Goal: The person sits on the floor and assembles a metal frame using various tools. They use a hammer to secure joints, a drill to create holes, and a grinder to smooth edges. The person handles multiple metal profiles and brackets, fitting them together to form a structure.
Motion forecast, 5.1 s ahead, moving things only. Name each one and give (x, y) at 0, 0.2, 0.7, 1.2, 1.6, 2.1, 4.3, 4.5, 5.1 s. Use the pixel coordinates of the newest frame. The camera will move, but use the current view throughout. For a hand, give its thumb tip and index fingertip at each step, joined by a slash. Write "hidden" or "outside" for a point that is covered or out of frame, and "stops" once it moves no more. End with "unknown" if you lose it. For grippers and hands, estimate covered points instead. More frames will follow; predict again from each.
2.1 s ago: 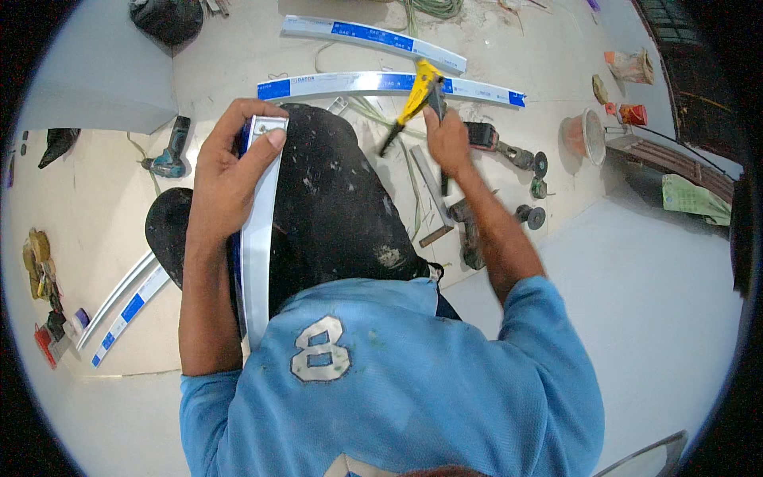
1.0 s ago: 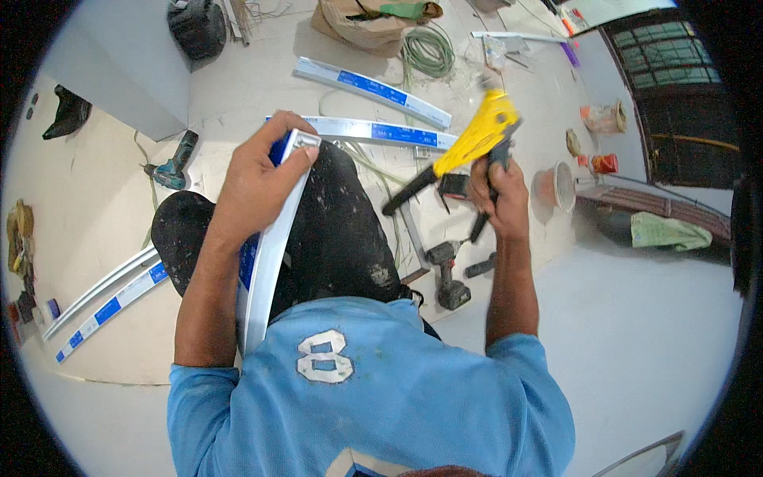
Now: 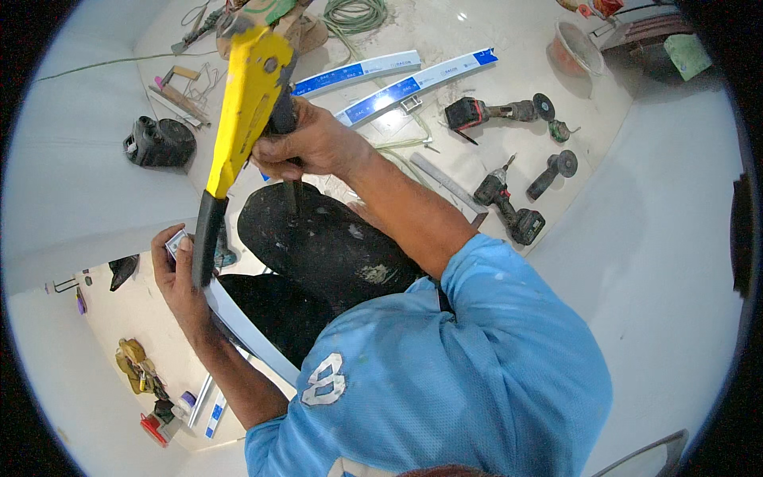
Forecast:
aluminium profile with blue film and end bracket: (229, 312) (220, 313) (224, 316) (226, 330) (229, 326) (231, 328) (244, 334) (239, 328) (213, 326)
yellow hand rivet gun: (244, 131) (261, 162) (333, 118) (279, 191) (267, 196) (264, 191) (266, 190) (259, 183) (204, 174)
left hand: (185, 239)/(184, 230) (177, 242)/(174, 232) (181, 244)/(179, 234) (181, 228)/(168, 215) (176, 225)/(167, 217) (172, 224)/(164, 217) (199, 259)/(171, 220) (195, 253)/(166, 217) (146, 250)/(128, 228)
right hand: (253, 147)/(244, 150) (274, 176)/(269, 163) (331, 105)/(296, 99) (286, 228)/(278, 188) (275, 238)/(270, 187) (274, 233)/(264, 192) (264, 250)/(266, 205) (263, 238)/(259, 191) (238, 233)/(226, 194)

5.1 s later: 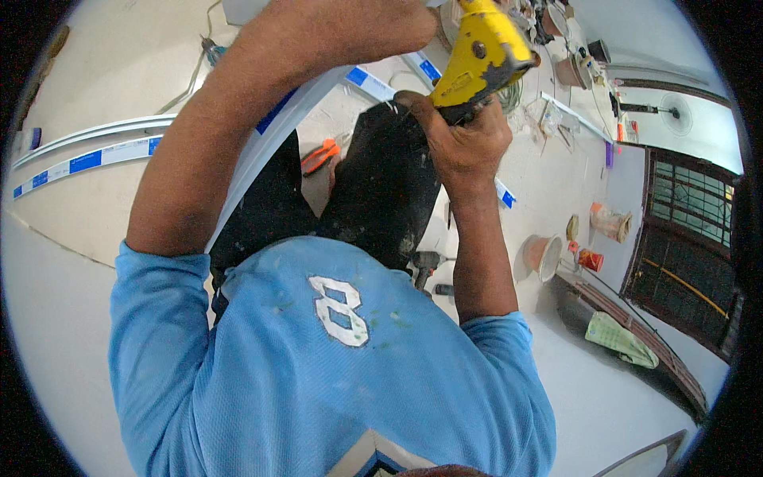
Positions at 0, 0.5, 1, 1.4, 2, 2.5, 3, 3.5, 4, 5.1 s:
aluminium profile with blue film and end bracket: (284, 119) (290, 98) (266, 99) (267, 100) (273, 100) (267, 106) (285, 127) (286, 79) (327, 74) (304, 69)
yellow hand rivet gun: (475, 74) (441, 68) (412, 55) (415, 57) (428, 61) (419, 54) (439, 44) (476, 137) (377, 199) hidden
left hand: (420, 13)/outside (389, 12)/outside (353, 26)/outside (351, 25)/outside (359, 21)/outside (355, 24)/outside (377, 59)/(404, 4) (402, 29)/(395, 11) (402, 64)/(409, 32) (390, 48)/(411, 32)
right hand: (403, 109)/(447, 92) (414, 134)/(450, 84) (370, 100)/(402, 82) (363, 86)/(393, 77) (428, 145)/(454, 91) (388, 107)/(407, 91) (385, 87)/(399, 96) (449, 150)/(455, 159) (362, 215)/(376, 216) (362, 216)/(371, 215)

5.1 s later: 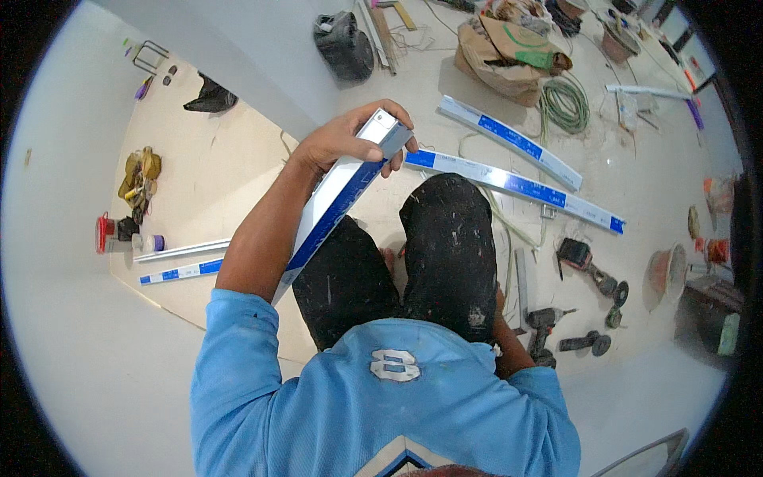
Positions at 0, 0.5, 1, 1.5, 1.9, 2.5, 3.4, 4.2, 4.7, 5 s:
aluminium profile with blue film and end bracket: (334, 200) (319, 199) (324, 205) (337, 204) (341, 204) (324, 229) (304, 244) (368, 229) (375, 232) (376, 232)
black cordless drill: (541, 334) (541, 334) (541, 334) (541, 334) (541, 334) (541, 338) (552, 332) (515, 296) (470, 250) (472, 244)
left hand: (385, 161)/(416, 124) (361, 158)/(394, 122) (364, 155)/(402, 125) (393, 117)/(417, 130) (406, 147)/(417, 132) (358, 240)/(402, 147) (295, 263)/(354, 197) (440, 205)/(449, 184) (441, 213)/(453, 190) (441, 212)/(452, 189)
right hand: (477, 288)/(486, 284) (476, 285)/(484, 279) (483, 287)/(491, 281) (493, 291)/(502, 285) (509, 293)/(518, 289) (525, 329)/(547, 332) (547, 325)/(562, 319) (508, 311)/(533, 271) (494, 311)/(519, 256) (494, 310)/(518, 254)

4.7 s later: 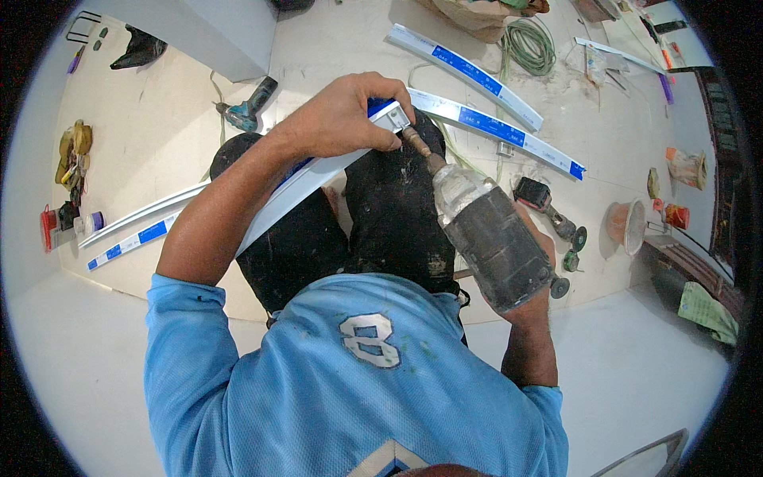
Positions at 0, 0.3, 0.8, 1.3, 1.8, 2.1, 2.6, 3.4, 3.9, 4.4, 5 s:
aluminium profile with blue film and end bracket: (312, 175) (313, 175) (313, 177) (313, 182) (309, 184) (309, 185) (308, 186) (310, 186) (312, 184) (303, 180) (342, 207)
black cordless drill: (491, 236) (490, 226) (489, 222) (477, 223) (461, 218) (465, 214) (459, 215) (455, 215) (464, 219) (520, 261) (502, 280)
left hand: (390, 147)/(404, 121) (389, 146)/(403, 120) (389, 146)/(402, 121) (382, 145)/(409, 121) (374, 145)/(402, 120) (374, 147)/(402, 123) (377, 147)/(402, 124) (380, 145)/(404, 121) (379, 144)/(403, 122) (374, 145)/(401, 119) (384, 190)/(409, 150)
right hand: (459, 262)/(486, 199) (459, 260)/(485, 196) (462, 256)/(491, 200) (459, 250)/(484, 185) (460, 246)/(480, 184) (465, 240)/(481, 179) (465, 235)/(478, 175) (463, 243)/(474, 168) (459, 234)/(489, 147) (479, 252)/(533, 190) (483, 277)/(505, 270)

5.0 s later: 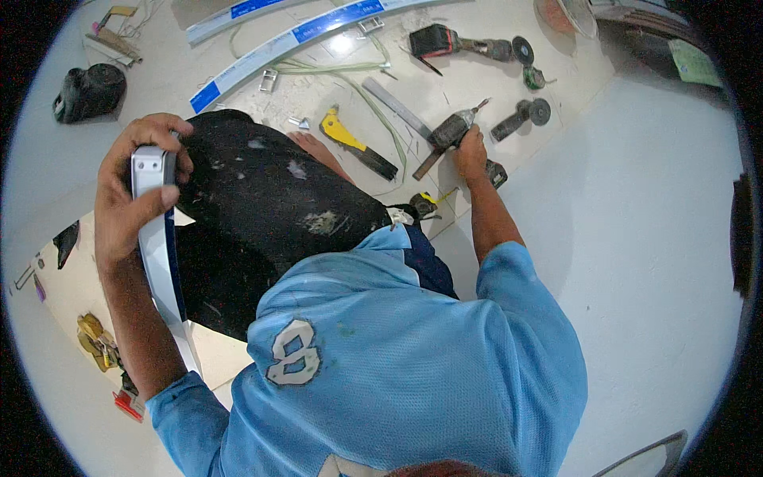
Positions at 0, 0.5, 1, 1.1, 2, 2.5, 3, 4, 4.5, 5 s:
aluminium profile with blue film and end bracket: (159, 244) (168, 239) (169, 238) (170, 239) (173, 235) (176, 241) (177, 243) (178, 241) (202, 249) (156, 287)
yellow hand rivet gun: (355, 145) (355, 145) (355, 145) (355, 145) (355, 145) (355, 145) (355, 145) (355, 145) (348, 150) (345, 131)
small metal rivet: hidden hidden hidden (410, 155) (358, 105) (343, 105) (336, 111) hidden hidden hidden
left hand: (178, 197)/(178, 139) (189, 193)/(195, 137) (194, 195)/(197, 136) (195, 194)/(198, 136) (201, 200)/(207, 137) (203, 203)/(210, 142) (202, 204)/(212, 142) (204, 201)/(210, 146) (226, 155)/(216, 106) (150, 151)/(138, 91)
right hand: (455, 151)/(472, 129) (459, 142)/(475, 130) (413, 145)/(417, 145) (415, 142)/(414, 145) (359, 105)/(359, 102) (347, 102)/(347, 102) (337, 106)/(338, 107) (340, 117)/(348, 115) (361, 177)/(371, 160) (361, 161)/(370, 154)

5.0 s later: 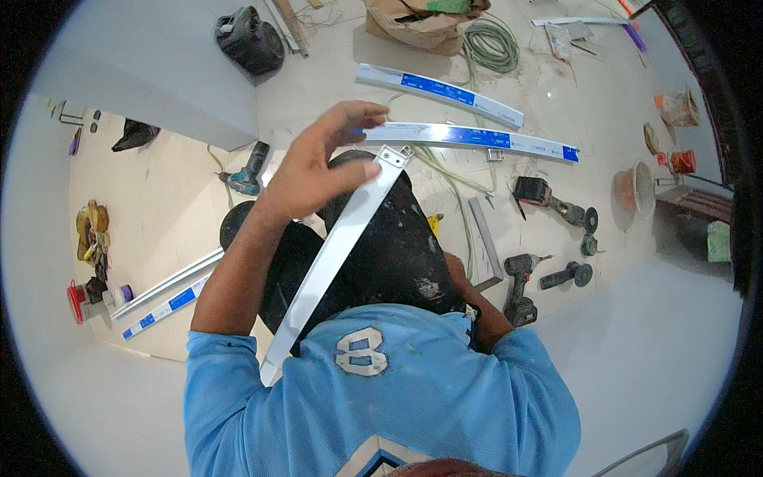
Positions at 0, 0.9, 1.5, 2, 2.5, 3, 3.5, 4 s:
yellow hand rivet gun: (436, 229) (439, 61) (436, 29) (455, 29) (455, 31) outside (579, 28) (519, 84)
left hand: (377, 165)/(380, 110) (448, 62)/outside (459, 35)/outside (478, 46)/outside (482, 51)/outside outside (496, 26)/(497, 3) outside
right hand: (431, 259)/(439, 257) (462, 82)/(480, 85) outside outside outside outside (543, 34)/(535, 24) (527, 87)/(530, 67)

